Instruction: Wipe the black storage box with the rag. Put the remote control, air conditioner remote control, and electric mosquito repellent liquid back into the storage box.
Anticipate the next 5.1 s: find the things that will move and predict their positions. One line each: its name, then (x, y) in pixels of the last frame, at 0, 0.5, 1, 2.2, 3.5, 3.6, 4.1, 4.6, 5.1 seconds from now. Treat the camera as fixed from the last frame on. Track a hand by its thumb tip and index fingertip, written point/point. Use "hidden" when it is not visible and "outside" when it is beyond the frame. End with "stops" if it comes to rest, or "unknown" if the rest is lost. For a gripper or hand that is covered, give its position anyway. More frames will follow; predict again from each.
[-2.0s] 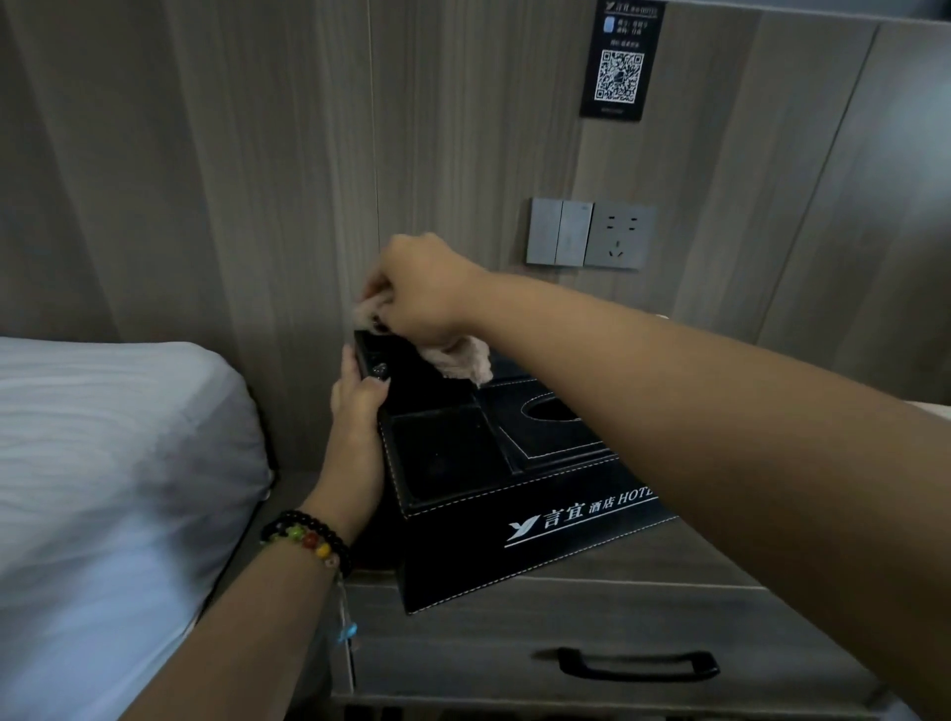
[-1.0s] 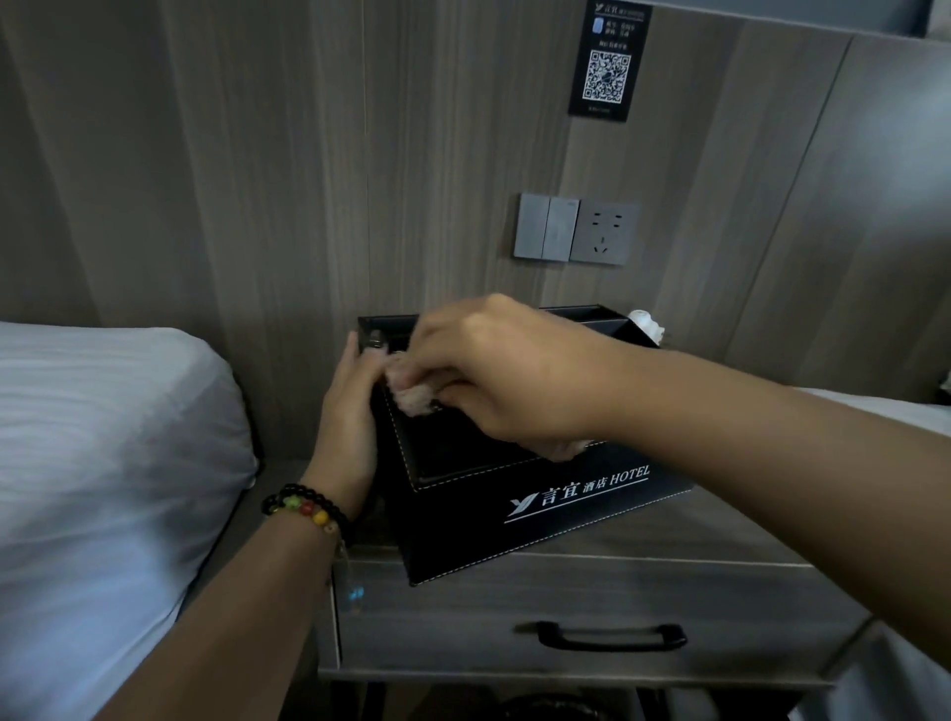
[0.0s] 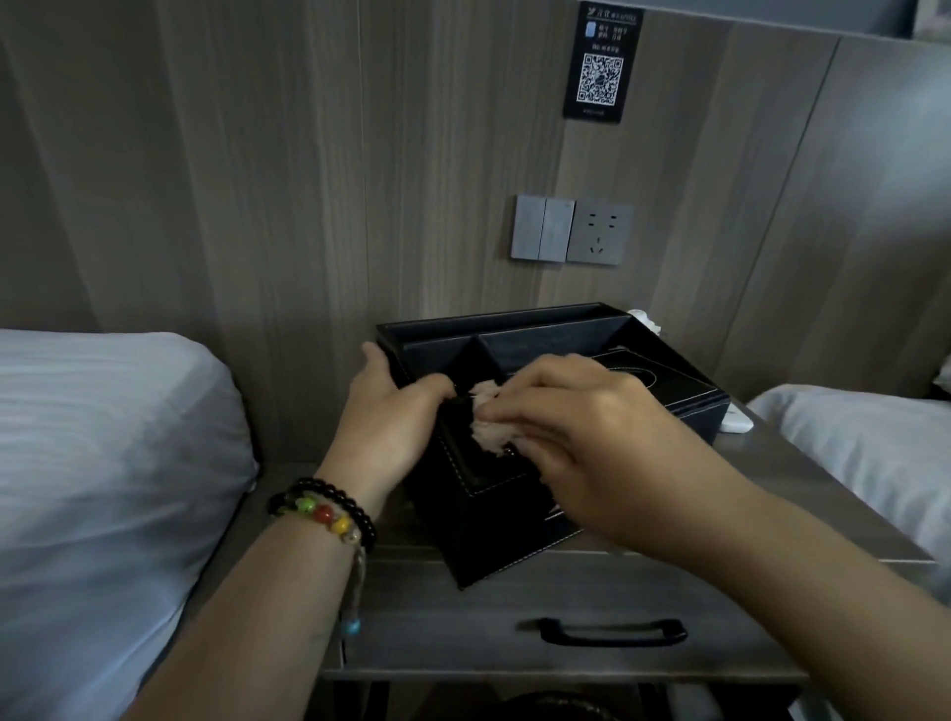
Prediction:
black storage box: (528, 416) (537, 424) (530, 428) (503, 416) (465, 327) (465, 326) (477, 328) (486, 327) (478, 328)
beige rag: (493, 419) (666, 383) (601, 393) (782, 509) stops
left hand: (452, 381)/(395, 331) (441, 381)/(402, 333) (436, 378)/(418, 335) (463, 454)/(462, 404) (406, 352)/(431, 295) (386, 339)/(395, 274) (408, 348)/(405, 326) (418, 352)/(406, 309) (509, 439)/(501, 388)
right hand: (513, 432)/(477, 418) (712, 403)/(676, 385) (665, 419)/(635, 391) (559, 446)/(572, 395) (481, 348)/(506, 306) (481, 348)/(505, 306) (501, 349)/(519, 307) (507, 353)/(525, 305) (585, 436)/(582, 370)

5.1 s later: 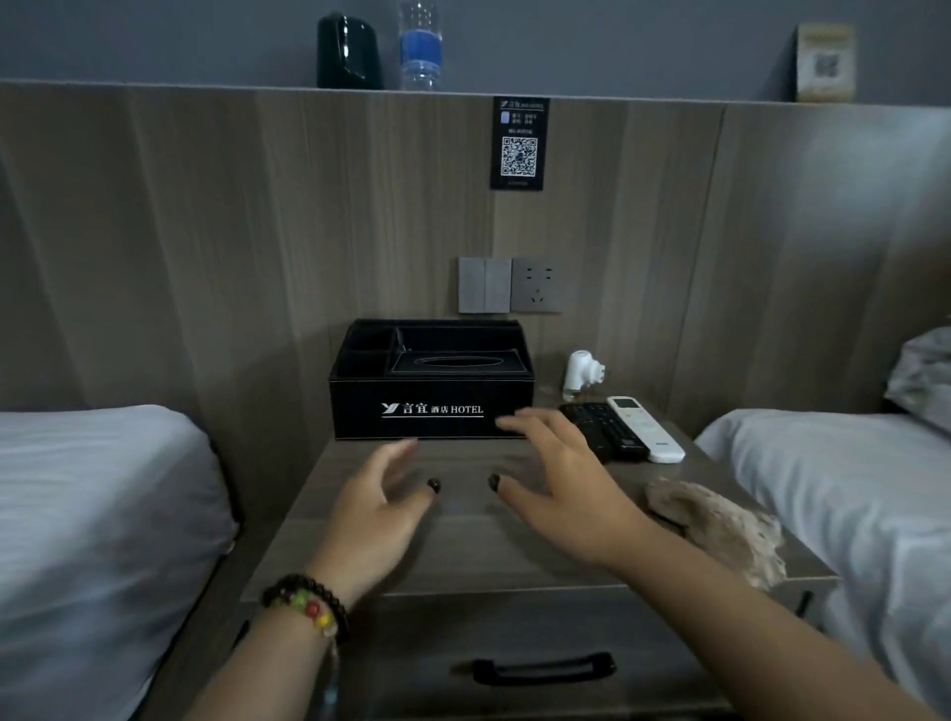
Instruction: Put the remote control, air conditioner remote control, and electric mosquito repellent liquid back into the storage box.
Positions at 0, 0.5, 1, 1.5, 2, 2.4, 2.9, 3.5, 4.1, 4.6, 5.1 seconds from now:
white air conditioner remote: (645, 428) (645, 428) (641, 427) (650, 397) (490, 419) (421, 408) (379, 300) (359, 306) (362, 314) (363, 323) (363, 323)
left hand: (432, 488)/(425, 440) (478, 510)/(474, 455) (475, 520)/(486, 492) (475, 517)/(487, 489) (459, 472)/(455, 434) (414, 481)/(403, 421) (363, 435)/(325, 371) (376, 445)/(347, 375) (377, 445)/(350, 375) (386, 440)/(352, 376) (492, 457)/(466, 384)
right hand: (494, 480)/(494, 419) (654, 413)/(652, 395) (635, 427)/(658, 430) (647, 407)/(659, 401) (483, 449)/(490, 409) (417, 388)/(472, 318) (366, 280)/(409, 230) (352, 313)/(361, 261) (352, 324)/(375, 295) (381, 346)/(403, 293) (601, 416)/(621, 420)

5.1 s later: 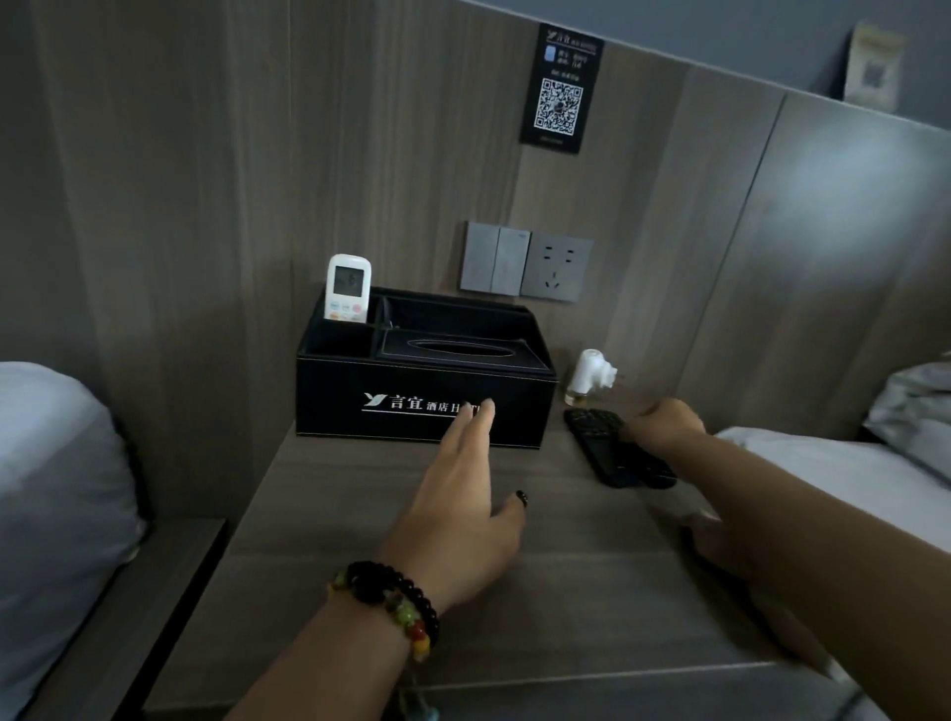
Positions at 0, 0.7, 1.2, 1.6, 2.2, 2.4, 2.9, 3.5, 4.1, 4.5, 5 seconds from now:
black remote with many buttons: (636, 450) (616, 345) (390, 339) (393, 228) (347, 258) (352, 266) (350, 265) (341, 293) stops
left hand: (523, 482)/(494, 382) (495, 440)/(479, 389) (358, 403)/(350, 364) (359, 432)/(306, 342) (356, 446)/(304, 357) (357, 445)/(303, 358) (355, 447)/(306, 358) (359, 444)/(311, 364) (359, 443)/(316, 370) stops
right hand: (618, 427)/(637, 433) (586, 360)/(602, 333) (379, 319)/(435, 249) (377, 207)/(433, 163) (321, 246)/(351, 197) (339, 258)/(363, 210) (360, 246)/(350, 212) (365, 253)/(342, 240) (377, 281)/(364, 275) (370, 273)/(361, 288) (368, 274)/(379, 258)

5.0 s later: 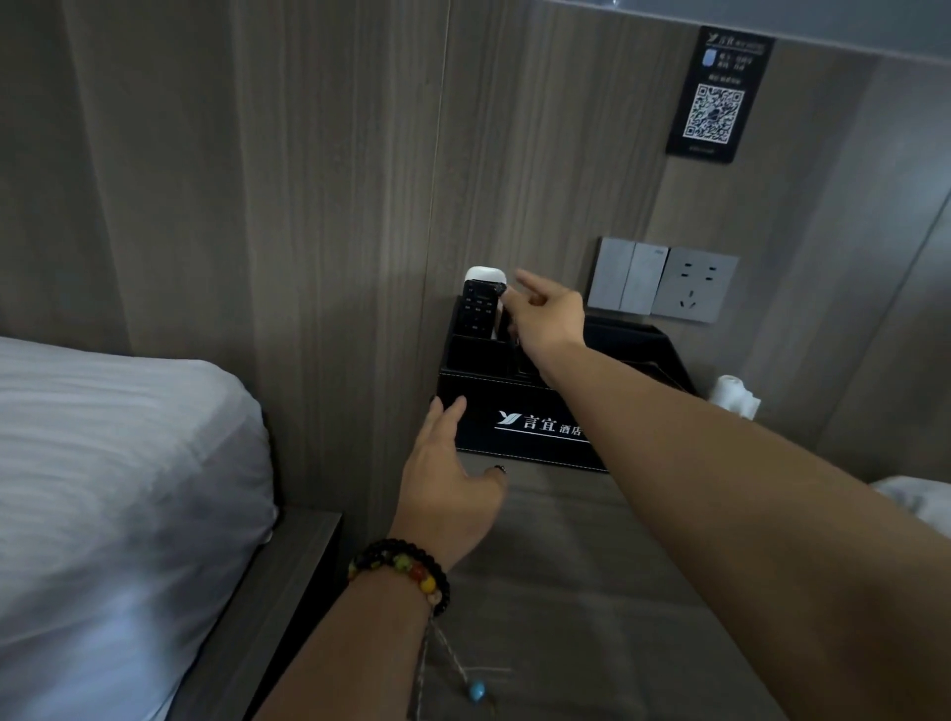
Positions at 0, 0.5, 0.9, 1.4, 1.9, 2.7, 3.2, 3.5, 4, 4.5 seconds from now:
slim black remote: hidden (753, 489) (745, 488) (817, 527) (652, 573) (514, 279) (468, 297) (464, 313) (485, 324) (474, 341)
left hand: (502, 466)/(461, 389) (521, 459)/(504, 388) (579, 495)/(597, 476) (646, 540)/(660, 529) (616, 524)/(608, 475) (477, 427)/(451, 406) (466, 433)/(433, 390) (474, 419)/(420, 371) (501, 433)/(452, 368) (523, 430)/(485, 349)
right hand: (505, 292)/(513, 275) (763, 418)/(769, 404) (741, 492)/(751, 476) (811, 553)/(819, 516) (661, 640)/(675, 563) (498, 314)/(526, 257) (475, 341)/(501, 245) (473, 357)/(463, 246) (469, 346)/(476, 275) (702, 389)/(736, 358)

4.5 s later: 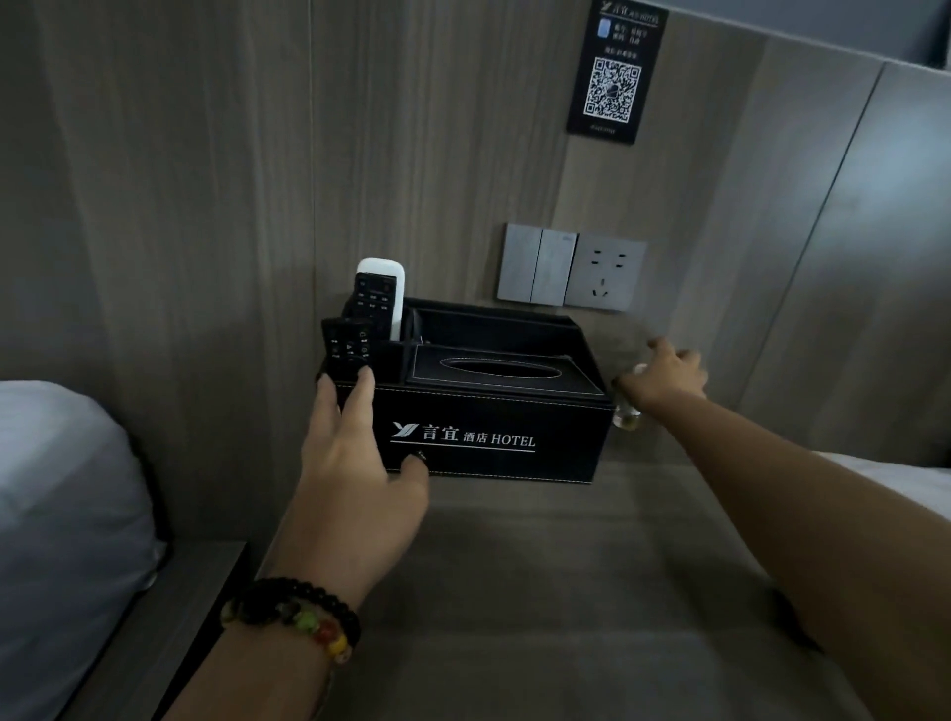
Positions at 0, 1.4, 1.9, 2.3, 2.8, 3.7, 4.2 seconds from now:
slim black remote: (349, 349) (349, 349) (349, 349) (349, 349) (349, 349) (402, 331) (389, 307)
white plug-in mosquito repellent: (632, 395) (481, 424) (384, 426) (403, 418) (297, 391) (367, 314) (368, 336)
left hand: (412, 446)/(364, 354) (454, 431)/(449, 373) (354, 438)/(392, 452) (382, 442)/(353, 363) (297, 390)/(260, 354) (375, 324)/(335, 297) (383, 349)/(343, 334)
right hand: (618, 381)/(650, 347) (463, 353)/(470, 397) (408, 438)/(397, 353) (397, 450)/(436, 339) (394, 367)/(412, 309) (379, 306)/(385, 325) (389, 305)/(384, 322)

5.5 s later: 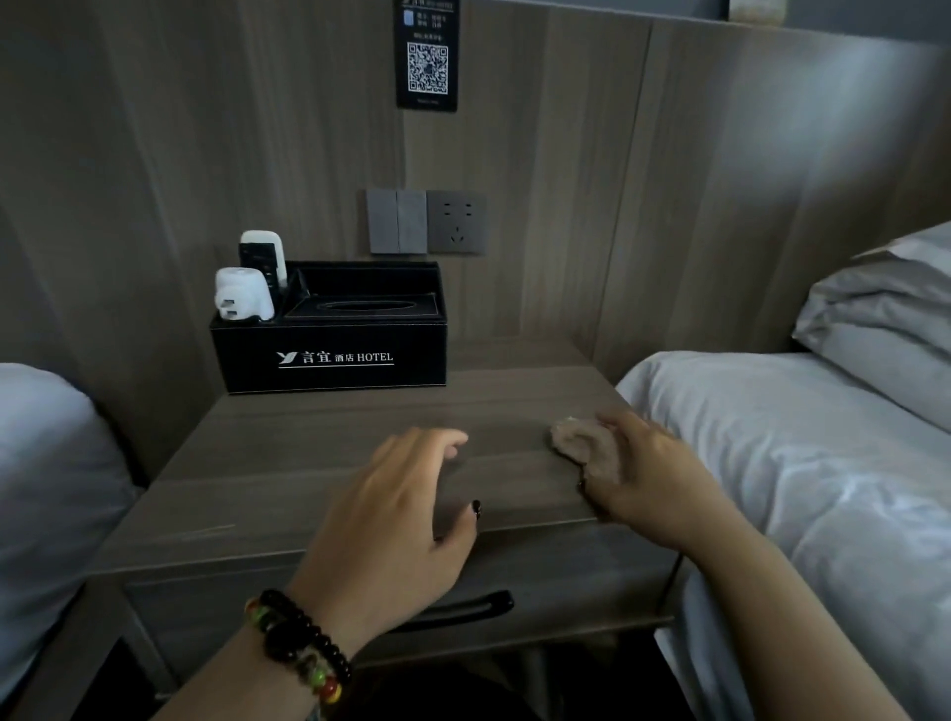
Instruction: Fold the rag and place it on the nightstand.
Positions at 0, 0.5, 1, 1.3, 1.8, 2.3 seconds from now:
beige rag: (591, 450) (506, 436) (468, 454) (484, 476) (555, 488) (581, 501)
left hand: (485, 499)/(482, 425) (510, 490)/(499, 411) (448, 441)/(465, 423) (458, 445)/(458, 411) (501, 421)/(491, 417) (585, 504)/(576, 433)
right hand: (580, 484)/(589, 425) (523, 410)/(480, 427) (504, 415)/(512, 433) (526, 390)/(525, 419) (612, 405)/(608, 359) (597, 508)/(590, 473)

